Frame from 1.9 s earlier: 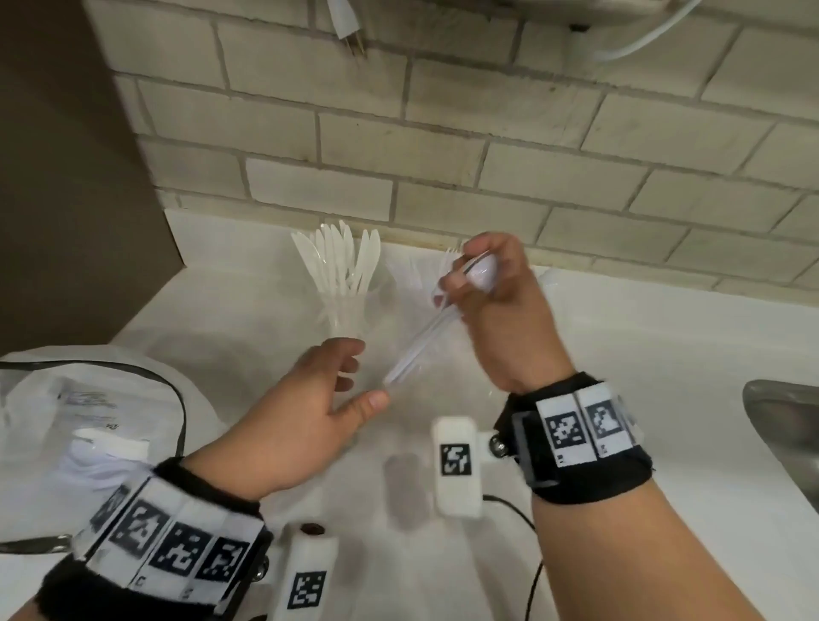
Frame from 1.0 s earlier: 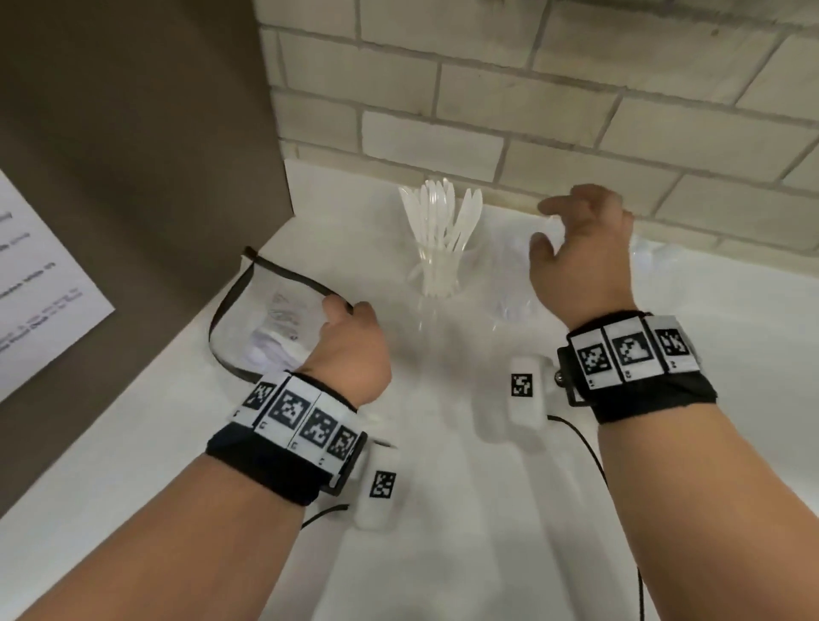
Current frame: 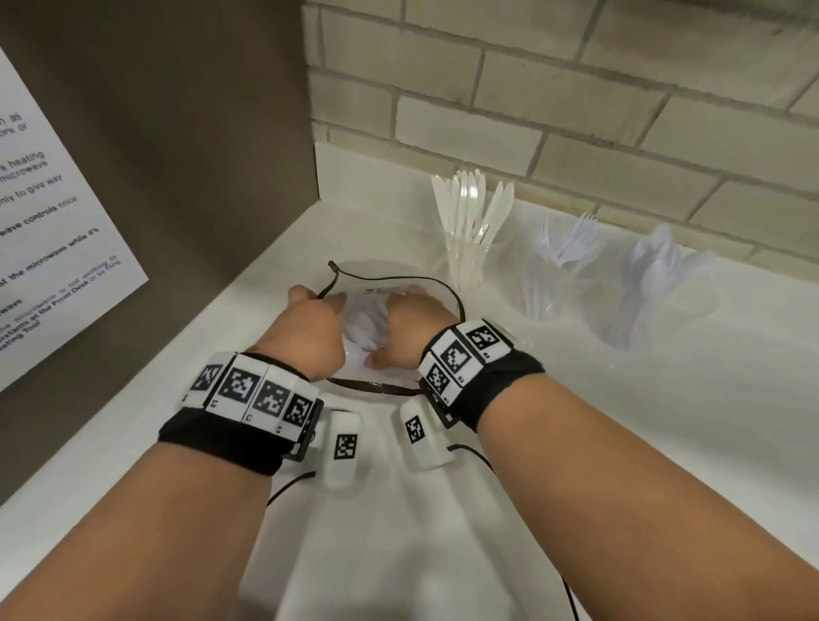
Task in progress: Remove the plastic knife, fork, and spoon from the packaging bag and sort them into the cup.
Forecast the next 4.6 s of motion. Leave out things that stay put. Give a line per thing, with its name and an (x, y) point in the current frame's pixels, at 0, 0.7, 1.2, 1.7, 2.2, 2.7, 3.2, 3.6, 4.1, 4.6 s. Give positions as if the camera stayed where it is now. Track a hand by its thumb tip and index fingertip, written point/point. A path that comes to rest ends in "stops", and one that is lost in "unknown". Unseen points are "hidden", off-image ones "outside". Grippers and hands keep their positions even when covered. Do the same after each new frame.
clear zip bag with dark rim: (384, 320) (383, 325) (383, 324) (378, 326) (373, 318) (372, 319) (379, 319) (374, 316) (367, 314) (294, 271)
bunch of white plastic cutlery: (365, 323) (366, 327) (363, 326) (358, 331) (358, 322) (363, 318) (372, 306) (372, 300) (407, 278) (468, 251)
left hand: (320, 341)/(344, 304) (336, 356)/(342, 286) (342, 367)/(342, 294) (350, 375)/(347, 295) (337, 326)/(333, 282) (308, 298)/(339, 265) (354, 298)/(363, 299) (332, 303)/(354, 277) (322, 311)/(357, 291) (245, 259)/(260, 245)
right hand: (367, 364)/(387, 309) (391, 358)/(389, 322) (375, 348)/(385, 317) (375, 348)/(382, 341) (389, 335)/(374, 329) (386, 340)/(374, 317) (380, 346)/(362, 321) (364, 337)/(361, 305) (371, 302)/(367, 298) (447, 228)/(448, 220)

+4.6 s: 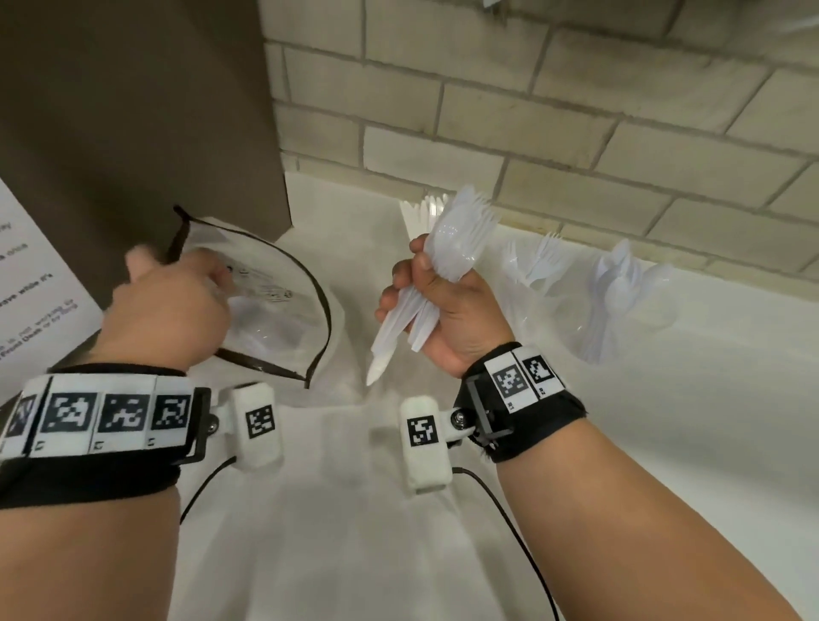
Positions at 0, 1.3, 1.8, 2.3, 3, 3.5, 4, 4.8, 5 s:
clear zip bag with dark rim: (262, 305) (236, 306) stops
bunch of white plastic cutlery: (433, 279) (358, 272) (368, 289) (375, 311) (356, 314) (388, 314) (409, 318) (419, 308) (416, 309)
pair of white plastic knives: hidden hidden (384, 273) (401, 295) (494, 159) hidden hidden hidden hidden
left hand: (211, 295)/(227, 280) (398, 260)/(409, 277) (406, 295)/(392, 294) (425, 321)/(415, 303) (376, 286)/(382, 298) (411, 294)/(412, 310) (435, 299)/(446, 310) (436, 283)/(452, 282) (434, 283)/(451, 287)
right hand: (410, 258)/(411, 251) (349, 359)/(360, 347) (370, 270)/(403, 262) (393, 272)/(421, 289) (503, 122)/(511, 142) (452, 223)/(474, 205) (436, 247)/(441, 266) (451, 253)/(445, 265) (455, 252)/(445, 266)

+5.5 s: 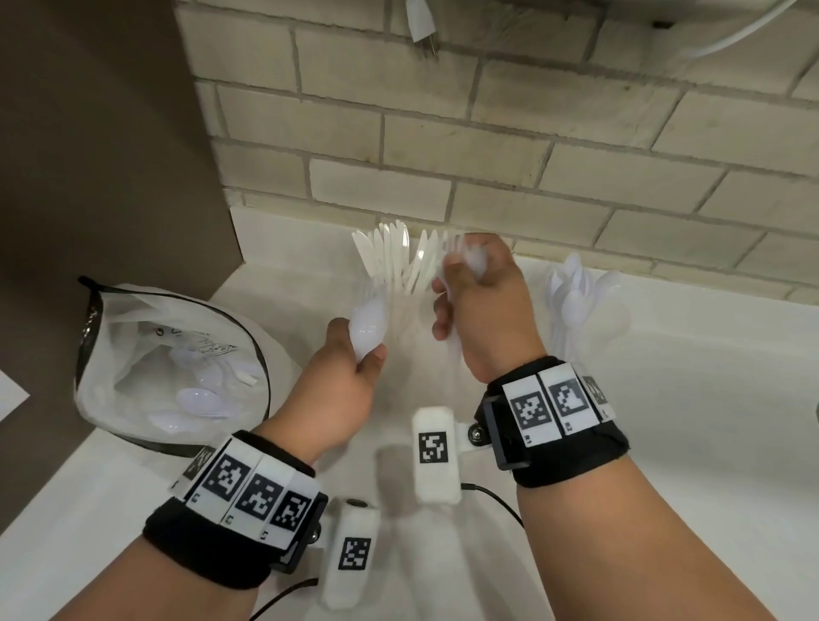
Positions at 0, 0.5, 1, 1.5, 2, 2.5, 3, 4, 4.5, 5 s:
bunch of white plastic cutlery: (367, 339) (377, 333) (376, 334) (385, 342) (371, 357) (336, 351) (336, 351) (348, 359) (365, 358) (410, 372)
few white plastic forks: (461, 288) (423, 294) (421, 302) (469, 266) (471, 295) (529, 226) (506, 222) hidden hidden hidden
left hand: (380, 338)/(366, 337) (353, 363)/(352, 334) (354, 356)/(352, 335) (362, 368)/(371, 355) (392, 345)/(423, 359) (356, 336)/(382, 352) (357, 342)/(383, 358) (371, 345)/(395, 363) (396, 344)/(402, 375) (446, 410)/(430, 409)
right hand: (451, 256)/(450, 253) (382, 297)/(411, 309) (374, 309)/(398, 317) (480, 227)/(494, 229) (420, 277)/(438, 257) (532, 193)/(541, 176) (521, 227)/(496, 194) (498, 253)/(486, 245) (436, 265)/(433, 239) (393, 349)/(403, 345)

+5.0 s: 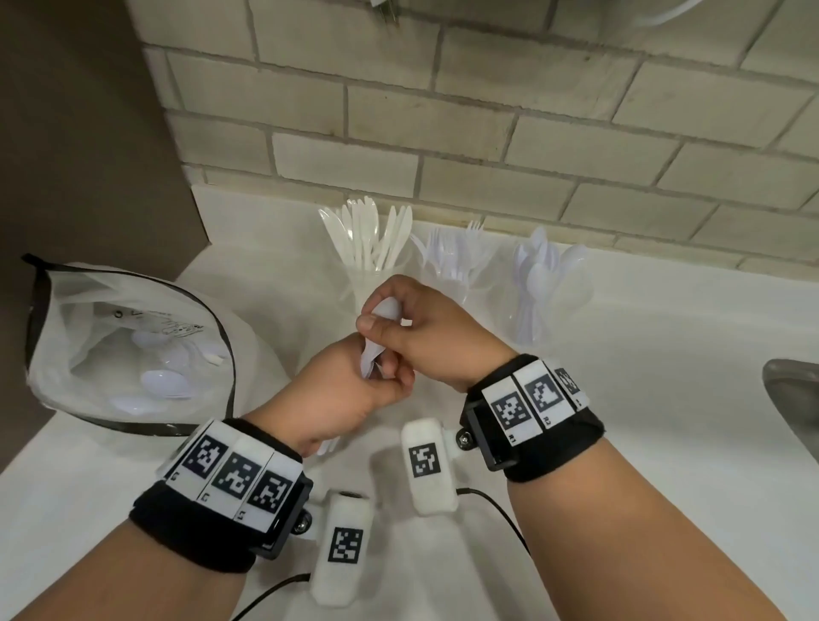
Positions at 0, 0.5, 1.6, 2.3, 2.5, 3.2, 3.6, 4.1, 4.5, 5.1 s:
clear zip bag with dark rim: (134, 350) (134, 350) (316, 343) (328, 360) (325, 367) (312, 371) (313, 370) (314, 376) (313, 377) (228, 341)
bunch of white plastic cutlery: (375, 343) (561, 222) hidden hidden hidden hidden hidden hidden hidden hidden
large bunch of mixed plastic cutlery: (164, 370) (164, 370) hidden (312, 365) (310, 370) (307, 368) (306, 373) (308, 370) (320, 336) (451, 205)
left hand: (412, 378)/(396, 379) (328, 331)/(303, 289) (291, 346)/(309, 333) (291, 411)/(281, 358) (297, 405)/(274, 382) (251, 394)/(263, 354) (245, 390)/(263, 339) (249, 394)/(268, 339) (267, 407)/(280, 348) (158, 377)/(188, 342)
right hand: (357, 321)/(367, 316) (615, 156)/(616, 151) (333, 332)/(309, 334) (319, 401)/(322, 343) (329, 402)/(328, 350) (333, 396)/(338, 388) (331, 395)/(339, 393) (323, 394)/(335, 393) (329, 386)/(326, 369) (393, 224)/(392, 220)

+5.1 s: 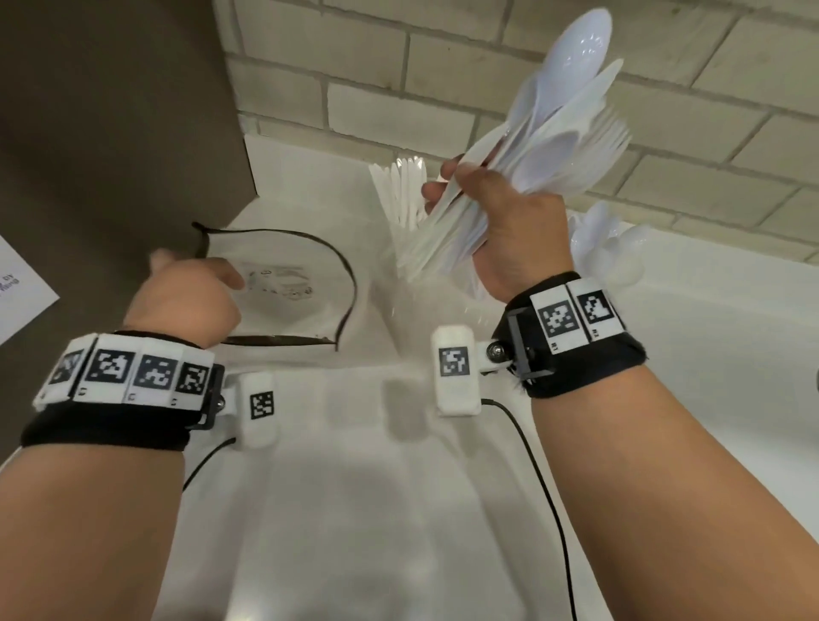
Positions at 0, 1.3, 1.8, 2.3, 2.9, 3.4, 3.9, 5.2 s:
clear zip bag with dark rim: (279, 287) (246, 276) stops
large bunch of mixed plastic cutlery: (518, 160) (392, 265) (377, 243) (360, 266) (364, 275) (371, 287) stops
bunch of white plastic knives: hidden hidden hidden hidden (397, 268) (440, 226) (438, 231) (437, 238)
left hand: (214, 314)/(241, 285) (440, 293)/(438, 273) (426, 256)/(421, 273) (399, 298)/(410, 278) (417, 283)/(412, 277) (406, 286)/(407, 312) (413, 292)/(415, 306) (419, 302)/(417, 314)
right hand: (455, 177)/(454, 172) (359, 348)/(346, 339) (346, 345)/(353, 345) (345, 259)/(376, 251) (396, 246)/(402, 265) (388, 219)/(401, 232) (411, 220)/(413, 240) (396, 232)/(391, 232)

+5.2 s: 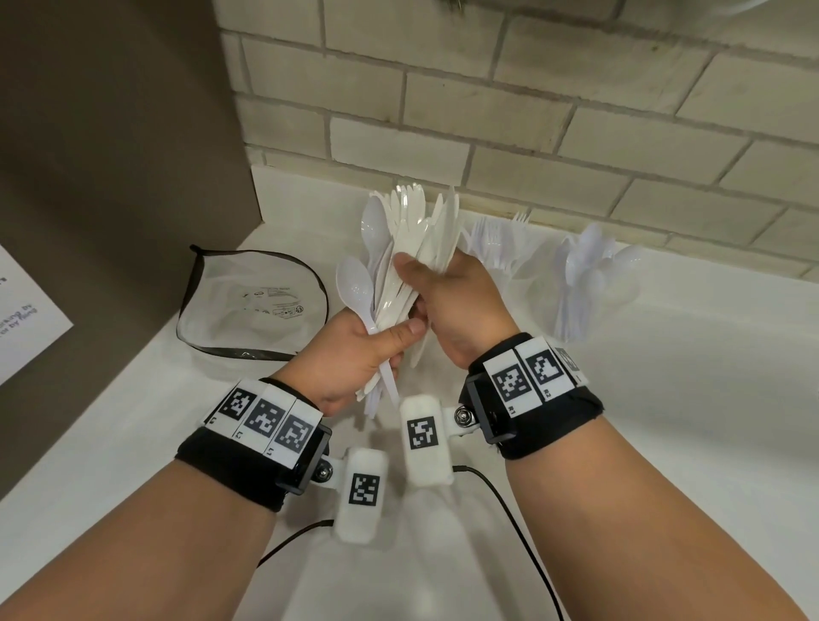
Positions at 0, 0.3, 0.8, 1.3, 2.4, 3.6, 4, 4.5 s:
large bunch of mixed plastic cutlery: (377, 314) (376, 313) (374, 311) (373, 309) (369, 305) (370, 314) (370, 303) (359, 304)
bunch of white plastic knives: (435, 262) (437, 261) (438, 248) (483, 201) (454, 233) (421, 251) (426, 259) (434, 266)
left hand: (419, 324)/(416, 336) (413, 324)/(419, 324) (414, 326)/(411, 335) (414, 323)/(407, 343) (397, 312)/(406, 321) (400, 299)/(409, 308) (374, 278)/(403, 293) (375, 292)/(400, 290)
right hand: (395, 257)/(391, 257) (400, 249)/(394, 262) (401, 244)/(397, 259) (485, 166)/(464, 181) (396, 226)/(415, 236) (369, 271)/(396, 273) (376, 260)/(398, 268) (394, 258)/(392, 274)

